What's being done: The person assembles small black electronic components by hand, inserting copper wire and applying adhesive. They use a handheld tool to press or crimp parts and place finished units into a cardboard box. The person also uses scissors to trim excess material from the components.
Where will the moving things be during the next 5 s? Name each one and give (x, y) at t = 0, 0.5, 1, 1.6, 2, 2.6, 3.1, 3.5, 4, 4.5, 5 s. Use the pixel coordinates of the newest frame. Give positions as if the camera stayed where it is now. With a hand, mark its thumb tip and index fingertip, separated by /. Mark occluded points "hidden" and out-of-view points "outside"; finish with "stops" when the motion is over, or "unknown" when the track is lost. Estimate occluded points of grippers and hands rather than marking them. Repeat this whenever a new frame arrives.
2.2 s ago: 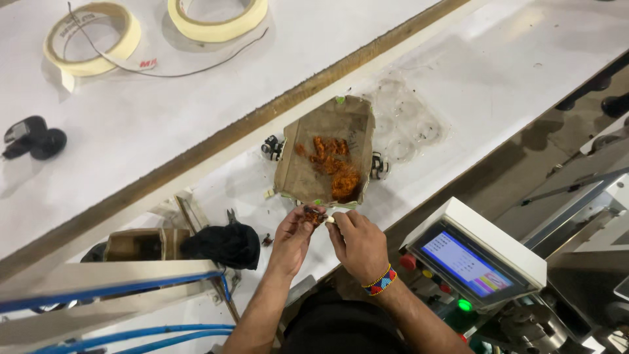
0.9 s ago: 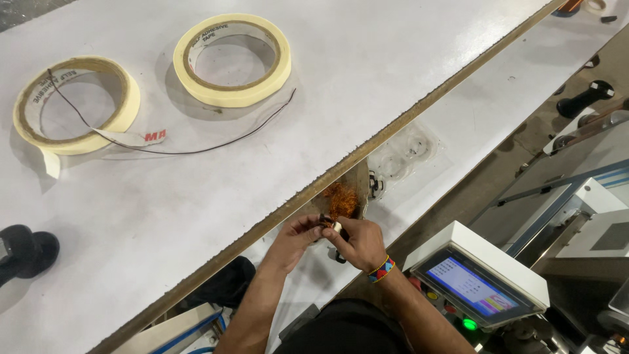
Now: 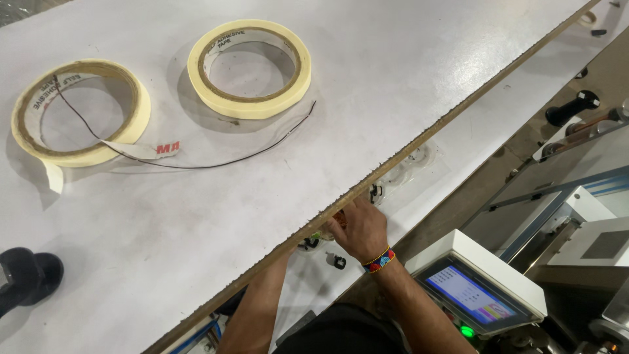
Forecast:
green cutter with taped tip: (341, 229) (341, 224) (364, 234) (359, 223) (377, 233) (366, 262) (360, 353) (346, 349) (326, 339) (320, 339) (313, 336)
small black bobbin with copper wire: hidden hidden hidden (348, 214) (358, 216) (327, 251) (307, 328) stops
left hand: (301, 198)/(302, 194) (302, 210)/(300, 207) (296, 200)/(298, 196) (321, 211)/(324, 206) (307, 197)/(309, 185) (331, 262)/(323, 249) (311, 336)/(306, 327) (313, 338)/(308, 332) (310, 339)/(305, 333) stops
right hand: (325, 215)/(337, 204) (324, 222)/(334, 220) (349, 201)/(353, 214) (343, 218)/(343, 204) (362, 226)/(362, 211) (352, 264)/(357, 245) outside/(356, 337) outside/(345, 343) (327, 344)/(332, 339) (323, 345)/(327, 339) (323, 343)/(323, 340)

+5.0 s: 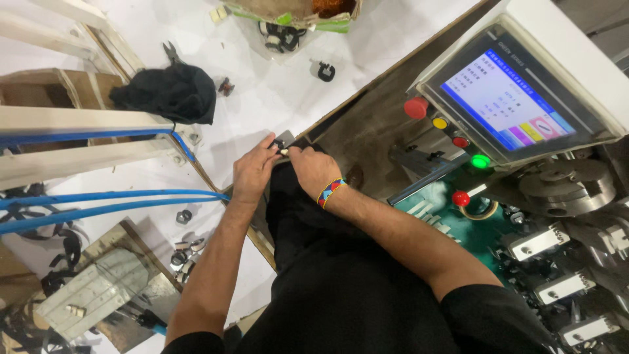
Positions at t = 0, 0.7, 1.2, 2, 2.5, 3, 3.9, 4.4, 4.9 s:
green cutter with taped tip: (288, 153) (293, 156) (287, 152) (299, 156) (290, 152) (286, 151) (338, 156) (281, 129) (277, 122)
small black bobbin with copper wire: (278, 145) (278, 146) (277, 144) (278, 145) (275, 146) (274, 145) (272, 129) (256, 114) (254, 108)
left hand: (278, 154)/(274, 147) (277, 153)/(272, 146) (277, 153)/(273, 145) (278, 150)/(272, 135) (278, 151)/(271, 141) (278, 152)/(272, 141) (269, 131)/(278, 116) (249, 130)/(248, 102) (247, 122)/(245, 93)
right hand: (300, 161)/(300, 158) (295, 161)/(303, 158) (299, 160)/(299, 156) (299, 162)/(307, 158) (290, 158)/(299, 156) (296, 157)/(295, 153) (335, 163)/(339, 155) (274, 138)/(283, 121) (273, 129)/(278, 112)

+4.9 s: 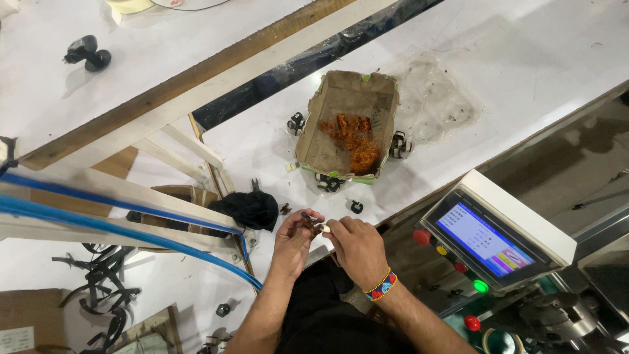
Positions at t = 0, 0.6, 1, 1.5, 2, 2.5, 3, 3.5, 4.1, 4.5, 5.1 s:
green cutter with taped tip: (327, 230) (339, 226) (365, 146) (346, 192) (356, 195) (397, 265) (414, 306) (430, 343) (425, 350) (398, 316) (330, 265)
small black bobbin with copper wire: (312, 222) (320, 210) (301, 168) (327, 185) (337, 186) (380, 250) hidden hidden hidden hidden hidden
small black bobbin with white tape: (355, 206) (355, 206) (355, 206) (355, 206) (355, 206) (355, 206) (358, 210) (364, 245) hidden hidden hidden
small dark bobbin with copper winding: (285, 208) (285, 208) (285, 208) (285, 208) (285, 208) (285, 208) (285, 208) (285, 208) (295, 217) (301, 222) (323, 256)
left hand: (306, 230)/(307, 213) (313, 212)/(322, 202) (292, 168)/(299, 154) (323, 193)/(322, 181) (331, 196)/(332, 187) (312, 197)/(306, 172) (368, 214)/(359, 194) (366, 250)/(365, 234) (300, 222)/(290, 205) (307, 225)/(304, 217) (321, 261)/(320, 248)
right hand: (324, 234)/(329, 225) (328, 222)/(330, 237) (348, 160)/(365, 151) (328, 197)/(333, 193) (339, 196)/(343, 177) (378, 259)/(378, 243) outside (408, 331)/(414, 327) (410, 344)/(412, 341) (389, 315)/(388, 312) (329, 267)/(333, 264)

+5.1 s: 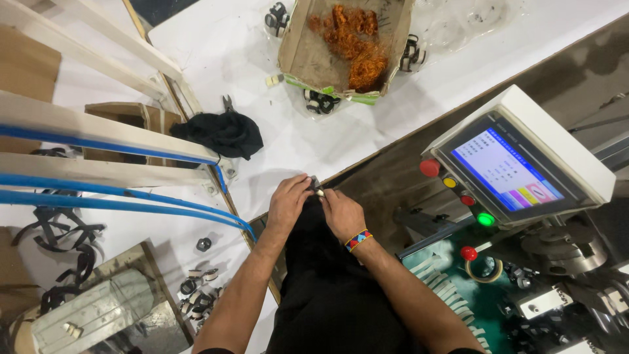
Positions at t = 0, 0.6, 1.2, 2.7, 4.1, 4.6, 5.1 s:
green cutter with taped tip: (321, 195) (316, 192) (320, 197) (358, 166) (349, 131) stops
small dark bobbin with copper winding: (312, 184) (312, 184) (311, 184) (298, 170) (290, 158) stops
rotating metal shaft with bobbin holder arms: (604, 320) (604, 320) (604, 320) (604, 320) (604, 320) (604, 320) outside
left hand: (312, 192)/(310, 177) (311, 193)/(310, 178) (312, 190)/(311, 177) (301, 173)/(303, 155) (508, 235)/(483, 252) (498, 234)/(480, 244) (516, 243)/(495, 241)
right hand: (320, 197)/(324, 194) (319, 196)/(324, 196) (319, 198)/(327, 197) (347, 166)/(342, 153) outside unknown

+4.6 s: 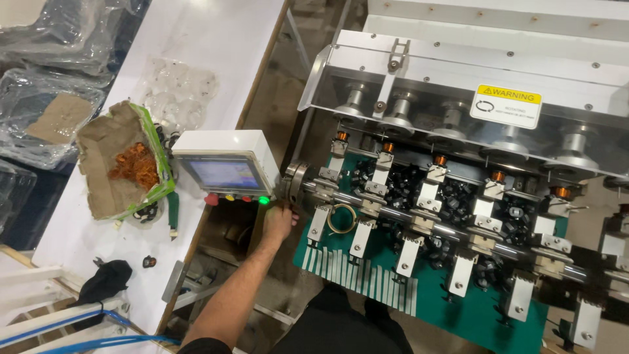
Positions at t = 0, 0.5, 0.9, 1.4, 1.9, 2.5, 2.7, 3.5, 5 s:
green cutter with taped tip: (173, 214) (173, 214) (173, 214) (173, 214) (173, 214) (173, 214) (173, 214) (166, 201) (105, 229)
small dark bobbin with copper winding: (148, 262) (148, 262) (148, 262) (148, 262) (148, 262) (148, 262) (148, 262) (124, 251) (129, 226)
rotating metal shaft with bobbin holder arms: (452, 228) (452, 230) (452, 232) (450, 232) (356, 192) stops
left hand: (290, 195)/(296, 209) (291, 193)/(296, 200) (258, 191)/(281, 186) (258, 189)/(284, 199) (328, 267)/(325, 283) (206, 282)/(203, 281) (138, 261)/(127, 259) (104, 250)/(105, 242) (108, 233)/(106, 221)

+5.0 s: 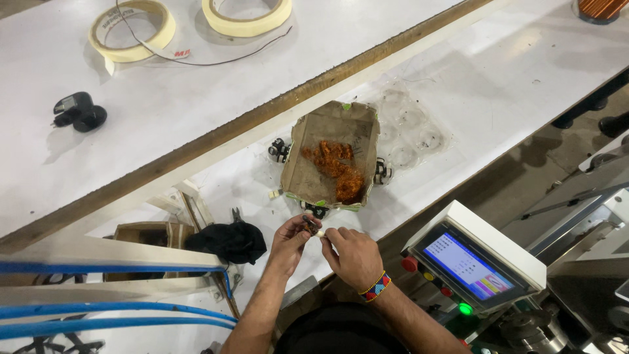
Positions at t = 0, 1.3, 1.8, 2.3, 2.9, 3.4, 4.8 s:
green cutter with taped tip: (323, 234) (324, 195) (338, 214) (334, 225) (322, 287) (315, 297) (322, 305)
small dark bobbin with copper winding: (311, 226) (309, 186) (318, 203) (299, 239) (305, 277) (309, 287) (308, 286)
left hand: (310, 231)/(310, 216) (306, 190)/(313, 171) (316, 210)/(324, 190) (296, 245)/(299, 229) (302, 288)/(303, 278) (309, 297)/(306, 282) (305, 294)/(306, 283)
right hand: (323, 241)/(330, 240) (316, 201)/(327, 194) (324, 213)/(331, 225) (334, 229)/(341, 229) (322, 289)/(327, 287) (318, 302)/(324, 299) (328, 311)/(331, 309)

